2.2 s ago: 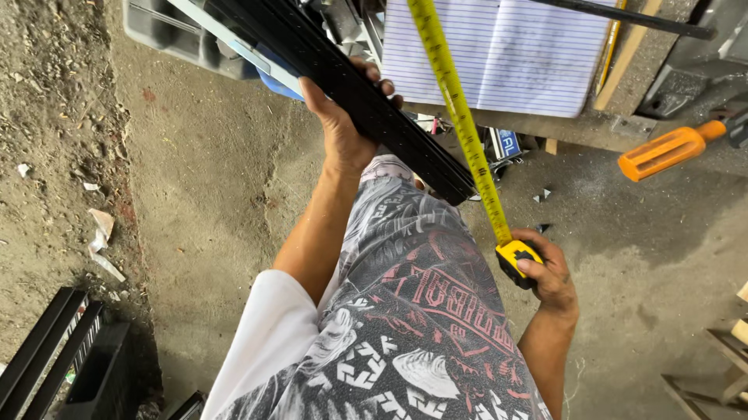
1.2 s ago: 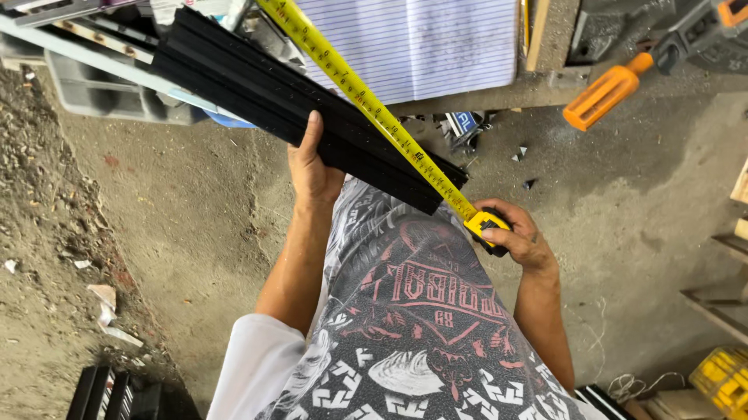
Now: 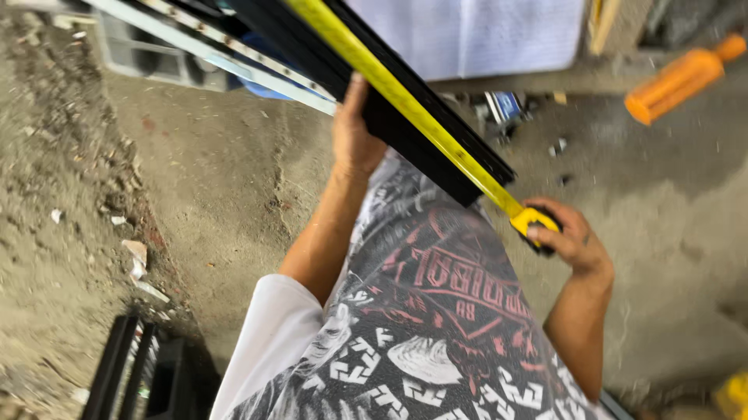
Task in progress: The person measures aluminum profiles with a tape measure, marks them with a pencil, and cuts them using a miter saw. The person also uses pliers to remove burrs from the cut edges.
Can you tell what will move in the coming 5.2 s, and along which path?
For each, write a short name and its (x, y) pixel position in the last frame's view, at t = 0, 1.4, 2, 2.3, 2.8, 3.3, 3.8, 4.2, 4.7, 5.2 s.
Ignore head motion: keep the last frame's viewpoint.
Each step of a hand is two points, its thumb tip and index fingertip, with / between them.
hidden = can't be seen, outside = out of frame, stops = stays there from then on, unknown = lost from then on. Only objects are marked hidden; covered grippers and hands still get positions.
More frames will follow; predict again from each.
yellow and black tape measure: (535, 226) (523, 223) (533, 219) (534, 218) (537, 214) (538, 207) (536, 200) (532, 196) stops
pair of black aluminum profiles: (372, 84) (342, 77) (356, 76) (356, 72) (353, 70) (345, 68) (330, 76) stops
left hand: (355, 77)/(378, 68) (314, 69)/(341, 49) (331, 67)/(358, 55) (336, 67)/(359, 55) (341, 67)/(358, 59) (336, 66)/(352, 58) (317, 71)/(341, 60) (308, 68)/(328, 54) (301, 72)/(322, 54) (307, 71)/(330, 54)
right hand: (532, 233)/(521, 210) (514, 229)/(503, 204) (525, 222)/(512, 203) (528, 222)/(515, 201) (531, 216)/(516, 196) (531, 211)/(517, 193) (530, 204)/(515, 184) (524, 200)/(509, 179) stops

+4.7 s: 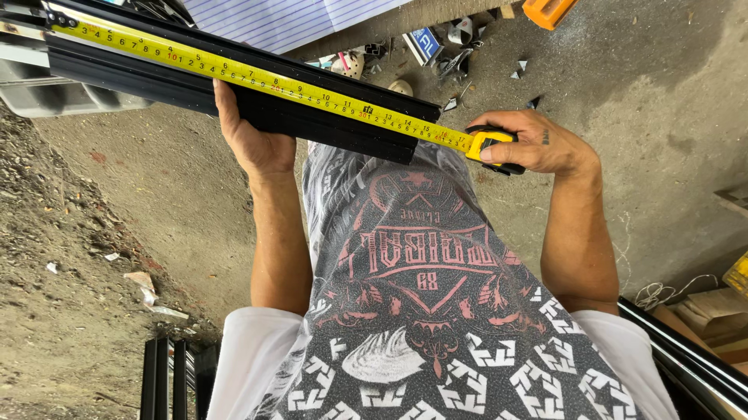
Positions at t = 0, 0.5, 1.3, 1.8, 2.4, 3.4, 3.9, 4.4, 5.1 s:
yellow and black tape measure: (494, 149) (498, 146) (507, 146) (507, 144) (506, 147) (511, 149) (513, 147) (506, 148) (507, 146)
pair of black aluminum profiles: (243, 85) (248, 82) (268, 80) (268, 78) (258, 80) (270, 79) (270, 84) (250, 85) (249, 82)
left hand: (215, 90)/(231, 63) (222, 86)/(241, 60) (244, 77)/(260, 63) (244, 78)/(264, 61) (240, 83)/(258, 62) (250, 80)/(270, 63) (244, 82)/(266, 59) (228, 82)/(247, 59) (233, 82)/(254, 60)
right hand: (485, 157)/(467, 137) (489, 154)/(472, 135) (501, 149)/(483, 134) (501, 148)/(484, 132) (499, 153)/(483, 135) (505, 154)/(489, 134) (505, 154)/(488, 131) (499, 157)/(480, 134) (501, 152)/(481, 134)

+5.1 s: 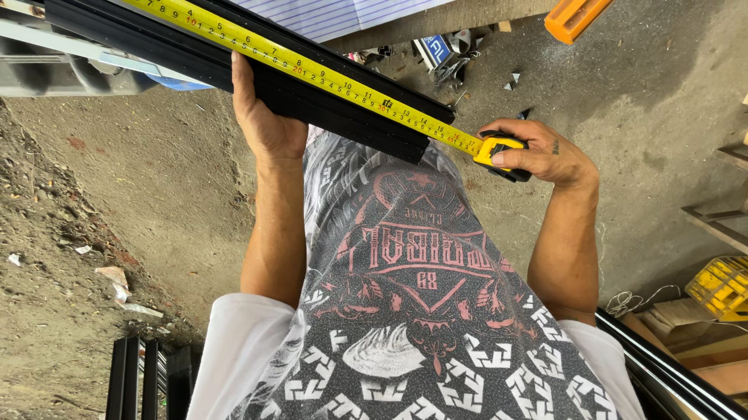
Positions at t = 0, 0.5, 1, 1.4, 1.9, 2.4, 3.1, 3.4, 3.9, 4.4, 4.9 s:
pair of black aluminum profiles: (251, 66) (259, 63) (269, 61) (271, 63) (271, 63) (272, 64) (272, 63) (271, 66) (260, 64) (247, 67) (246, 66)
left hand: (234, 65)/(258, 45) (241, 59)/(261, 41) (250, 59)/(269, 44) (249, 60)/(269, 46) (254, 63)/(272, 47) (252, 62)/(269, 46) (253, 63)/(271, 47) (251, 64)/(266, 47) (238, 66)/(262, 47) (230, 66)/(254, 47) (230, 66)/(253, 48)

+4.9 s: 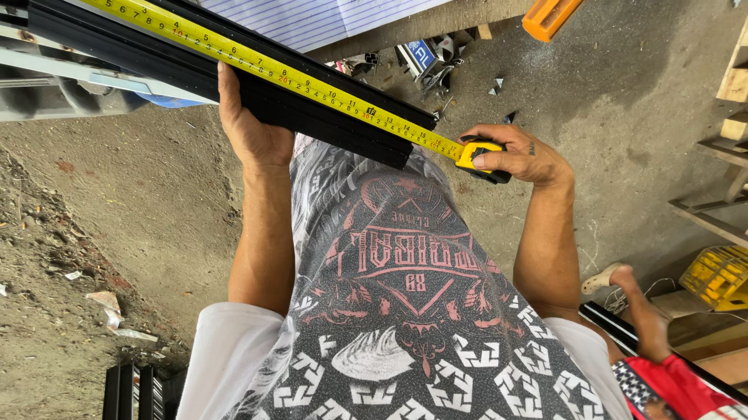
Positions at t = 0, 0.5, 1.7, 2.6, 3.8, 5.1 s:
yellow and black tape measure: (484, 159) (484, 155) (459, 59) outside stops
pair of black aluminum profiles: (236, 72) (239, 71) (196, 50) outside outside outside
left hand: (220, 72)/(244, 55) (223, 71)/(247, 54) (214, 52)/(204, 36) outside (631, 73)/outside outside
right hand: (477, 163)/(460, 149) (479, 160)/(460, 142) (440, 79)/(459, 27) (423, 41)/outside (506, 112)/(532, 63) outside

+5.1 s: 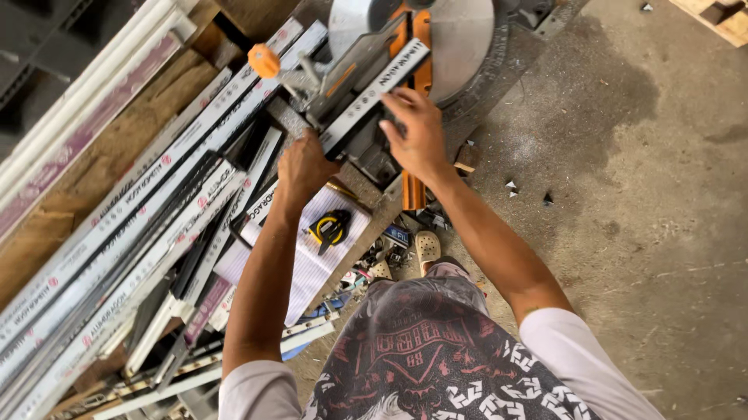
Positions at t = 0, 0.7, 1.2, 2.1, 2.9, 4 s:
pair of black aluminum profiles: (341, 128) (331, 116) (328, 124) (330, 130) (343, 131) (347, 131)
left hand: (337, 167)/(310, 142) (325, 156)/(295, 139) (317, 166)/(290, 139) (326, 160)/(296, 156) (353, 148)/(312, 146) (357, 146)/(321, 150)
right hand: (380, 125)/(381, 98) (356, 112)/(349, 97) (360, 119)/(348, 102) (361, 118)/(354, 99) (380, 107)/(375, 88) (601, 31)/outside

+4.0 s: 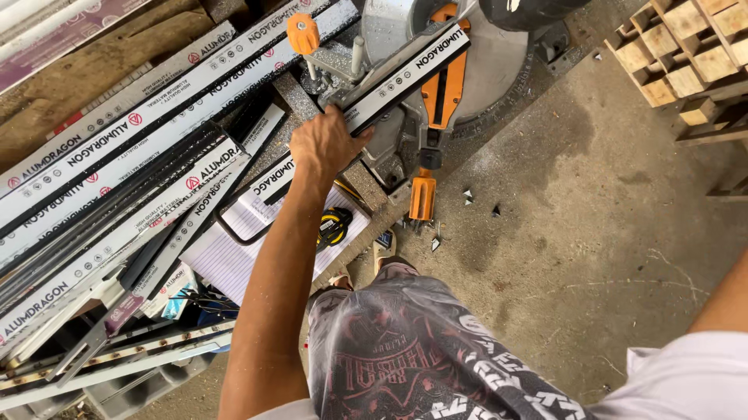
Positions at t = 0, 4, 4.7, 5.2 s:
pair of black aluminum profiles: (365, 114) (311, 114) (309, 108) (330, 101)
orange and grey miter saw: (462, 58) (415, 37) (413, 40) (467, 39)
left hand: (375, 133)/(329, 129) (334, 124)/(294, 126) (334, 123)/(292, 120) (347, 122)/(306, 105)
right hand: (661, 76)/(695, 28) (565, 95)/(603, 59) (563, 96)/(594, 64) unknown

